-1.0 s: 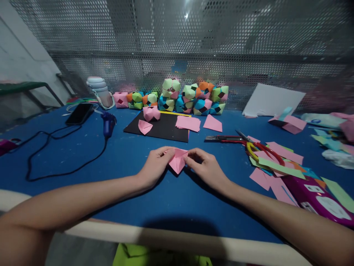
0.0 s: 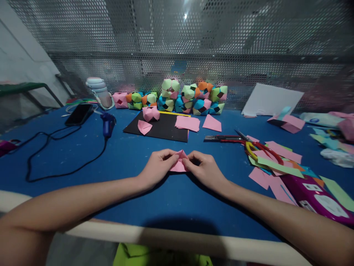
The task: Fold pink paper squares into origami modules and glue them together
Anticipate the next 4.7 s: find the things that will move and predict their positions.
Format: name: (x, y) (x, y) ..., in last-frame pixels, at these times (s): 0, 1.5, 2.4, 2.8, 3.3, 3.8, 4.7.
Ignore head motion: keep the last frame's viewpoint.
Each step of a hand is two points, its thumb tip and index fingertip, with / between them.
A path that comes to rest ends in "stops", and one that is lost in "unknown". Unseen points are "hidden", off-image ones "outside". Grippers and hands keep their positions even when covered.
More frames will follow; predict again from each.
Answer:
folded pink origami module: (179, 163) (179, 167) (168, 136) (155, 128) (159, 128) (165, 112) (165, 112)
left hand: (181, 155)/(184, 158) (180, 154)/(182, 159) (167, 134)/(167, 139) (155, 127)/(156, 129) (156, 132)/(158, 127) (158, 134)/(162, 127) (174, 139)/(180, 139)
right hand: (184, 159)/(187, 166) (182, 162)/(186, 170) (186, 148)/(182, 149) (184, 127)/(182, 125) (186, 127)/(185, 130) (186, 125)/(186, 128) (189, 124)/(187, 123)

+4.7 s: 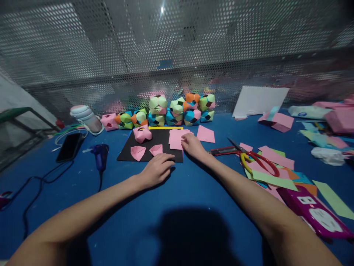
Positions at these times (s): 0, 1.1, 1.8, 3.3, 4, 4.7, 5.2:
pink paper square: (178, 138) (176, 139) (174, 140) (180, 188) (172, 190) stops
left hand: (170, 167)/(175, 165) (180, 166)/(180, 160) (163, 138)/(166, 141) (169, 171)/(171, 173) (163, 171)/(168, 174) (161, 172)/(166, 177) (162, 173)/(166, 177)
right hand: (183, 142)/(180, 139) (176, 144)/(177, 140) (171, 136)/(171, 138) (183, 176)/(181, 178) (181, 196)/(170, 193) (179, 200)/(169, 198) (179, 202)/(168, 202)

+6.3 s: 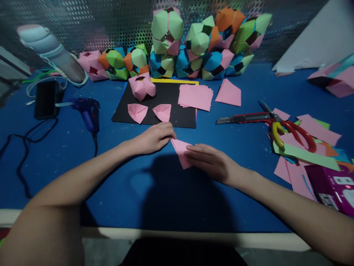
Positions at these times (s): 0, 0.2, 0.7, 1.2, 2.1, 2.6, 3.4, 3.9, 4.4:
left hand: (170, 137)/(175, 142) (170, 137)/(175, 142) (170, 137)/(175, 142) (175, 137)/(176, 142) (174, 138)/(174, 143) (184, 160)/(182, 162) (187, 165)/(181, 167) (191, 164)/(187, 160) (184, 164)/(179, 162)
right hand: (197, 166)/(186, 162) (197, 168)/(186, 166) (197, 170)/(186, 167) (196, 169)/(186, 167) (195, 170)/(184, 171) (193, 170)/(183, 170) (203, 159)/(205, 166) (192, 159)/(189, 159) (205, 163)/(207, 170)

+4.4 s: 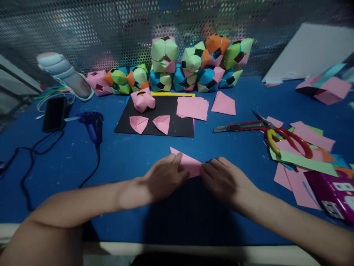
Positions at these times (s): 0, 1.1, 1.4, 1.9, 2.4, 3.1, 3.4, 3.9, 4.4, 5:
pink paper square: (189, 164) (184, 165) (185, 165) (188, 156) (191, 154) (193, 153) (193, 154) (191, 152) (190, 159) (189, 159)
left hand: (184, 173)/(180, 172) (187, 175)/(180, 156) (185, 179)/(180, 152) (182, 159)/(187, 156) (194, 167)/(180, 171) (185, 156)/(178, 153) (179, 147)/(177, 146) (171, 146)/(171, 149) (171, 147)/(173, 151) (170, 148)/(173, 153)
right hand: (205, 172)/(207, 178) (186, 188)/(186, 163) (193, 177)/(193, 165) (203, 164)/(195, 160) (191, 183)/(192, 152) (204, 155)/(201, 143) (203, 153)/(200, 146) (205, 149)/(207, 154) (205, 156)/(194, 156) (200, 161)/(189, 159)

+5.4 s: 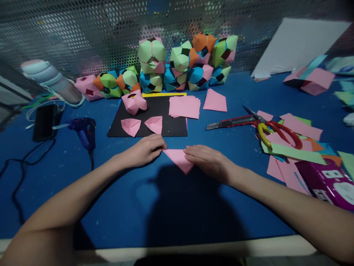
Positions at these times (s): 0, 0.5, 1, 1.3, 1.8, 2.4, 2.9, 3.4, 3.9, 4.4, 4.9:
left hand: (161, 148)/(166, 152) (161, 148)/(166, 153) (162, 149)/(166, 154) (162, 150)/(167, 153) (179, 170)/(185, 173) (180, 173)/(184, 174) (185, 180)/(183, 174) (186, 180)/(185, 174) (186, 181)/(184, 174) (186, 185)/(187, 173) (187, 179)/(182, 169)
right hand: (194, 160)/(184, 161) (194, 160)/(184, 161) (193, 162)/(182, 160) (192, 162)/(182, 160) (193, 162)/(183, 159) (199, 157)/(192, 155) (204, 157)/(192, 151) (203, 168)/(194, 154) (195, 170)/(188, 158) (190, 171)/(188, 159) (185, 169)/(185, 154)

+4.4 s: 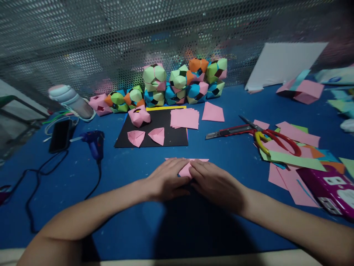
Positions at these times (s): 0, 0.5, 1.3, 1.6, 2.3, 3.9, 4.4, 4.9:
pink paper square: (186, 168) (185, 170) (182, 169) (181, 168) (182, 168) (177, 164) (184, 170) (187, 169)
left hand: (189, 194)/(189, 182) (189, 188)/(184, 177) (184, 182)/(172, 167) (183, 179)/(172, 165) (179, 171)/(173, 166) (172, 161)/(171, 163) (173, 170)/(170, 170) (175, 170)/(181, 159)
right hand: (192, 179)/(189, 168) (187, 178)/(186, 162) (187, 180)/(186, 162) (187, 179)/(186, 161) (189, 173)/(185, 161) unknown

